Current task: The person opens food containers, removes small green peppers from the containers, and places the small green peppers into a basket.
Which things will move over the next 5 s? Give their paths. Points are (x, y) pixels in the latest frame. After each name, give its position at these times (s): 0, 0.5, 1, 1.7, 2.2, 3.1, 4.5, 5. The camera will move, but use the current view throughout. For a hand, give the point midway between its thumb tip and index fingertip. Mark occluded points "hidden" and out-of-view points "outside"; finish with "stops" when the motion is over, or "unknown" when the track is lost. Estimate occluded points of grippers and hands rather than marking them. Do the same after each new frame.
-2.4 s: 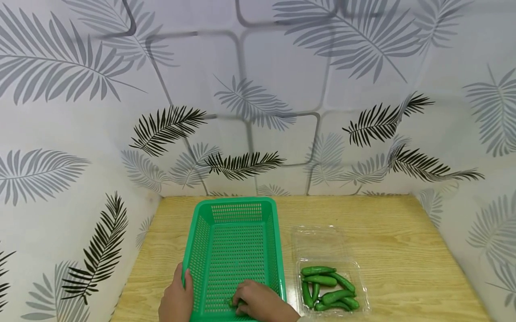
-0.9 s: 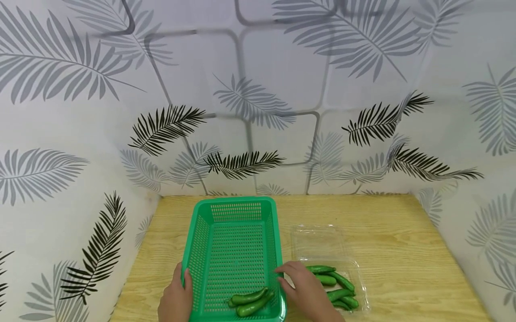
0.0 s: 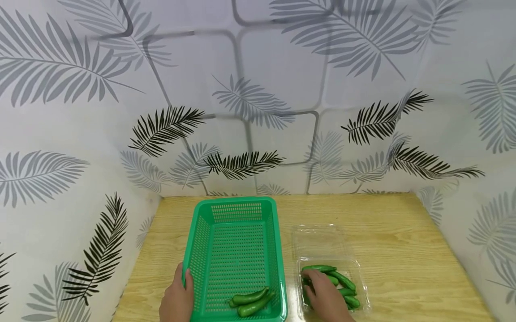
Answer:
slender curved green pepper: (306, 292) (306, 292) (306, 294) (306, 291) (307, 287) (325, 283) (258, 278) (250, 280)
right hand: (300, 271) (303, 284) (303, 285) (303, 282) (305, 282) (325, 283) (262, 274) (256, 276)

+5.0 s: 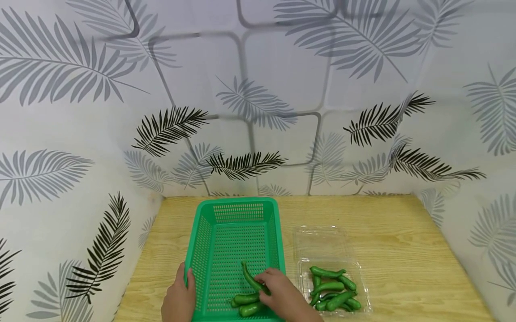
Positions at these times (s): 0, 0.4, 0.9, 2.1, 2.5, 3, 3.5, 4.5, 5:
slender curved green pepper: (252, 280) (248, 283) (248, 288) (255, 290) stops
right hand: (258, 276) (257, 278) (260, 283) (267, 273) (287, 266) (312, 269) (311, 270) (311, 282) (317, 280)

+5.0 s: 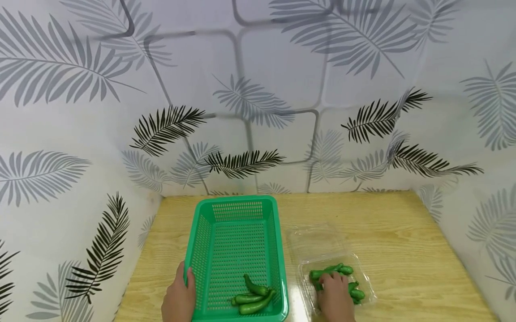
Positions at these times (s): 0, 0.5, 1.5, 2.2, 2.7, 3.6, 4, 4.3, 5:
small green pepper: (352, 285) (346, 281) (333, 272) (310, 270) (300, 271) (271, 275) (263, 280) (258, 282) (252, 287)
right hand: (317, 277) (334, 276) (327, 269) (309, 265) (298, 266) (273, 271) (266, 277) (262, 278) (256, 284)

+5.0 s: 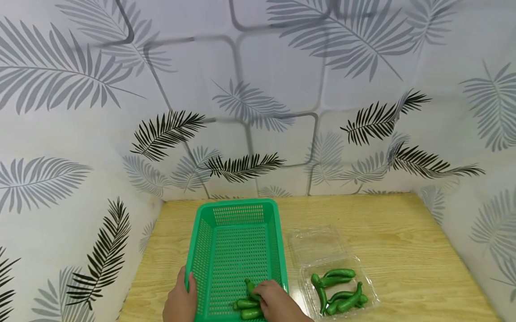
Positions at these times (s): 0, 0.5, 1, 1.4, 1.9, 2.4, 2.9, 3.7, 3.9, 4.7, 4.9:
right hand: (258, 288) (260, 293) (259, 294) (259, 292) (257, 292) (256, 290) (269, 276) (311, 269) (312, 272) (319, 273) (319, 274)

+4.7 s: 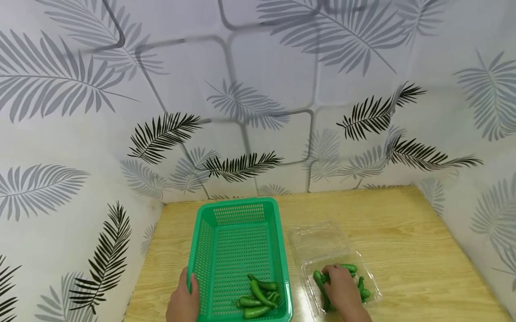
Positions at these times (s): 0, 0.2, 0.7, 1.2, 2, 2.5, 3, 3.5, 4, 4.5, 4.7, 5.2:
small green pepper: (326, 278) (325, 278) (325, 262) (304, 262) (258, 280) (248, 287) (245, 294) (243, 298) (244, 297) (251, 277) (243, 273) (243, 273)
right hand: (320, 269) (321, 270) (316, 253) (295, 253) (255, 272) (247, 278) (245, 284) (245, 288) (247, 288) (249, 284) (255, 279) (289, 257)

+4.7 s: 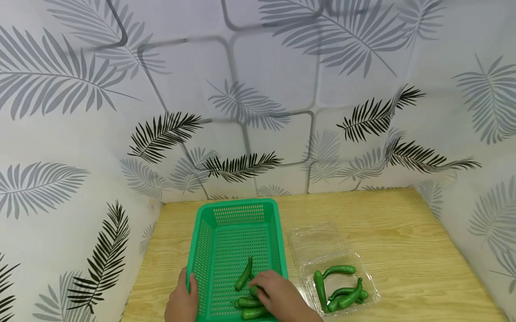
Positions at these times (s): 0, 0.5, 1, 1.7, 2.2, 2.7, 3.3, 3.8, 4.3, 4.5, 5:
small green pepper: (320, 288) (320, 288) (320, 288) (320, 288) (317, 284) (314, 281) (319, 275) (318, 271) (300, 274) (292, 277) (274, 279)
right hand: (254, 279) (288, 258) (316, 254) (318, 267) (314, 270) (310, 271) (313, 265) (311, 260) (295, 263) (287, 265) (270, 269)

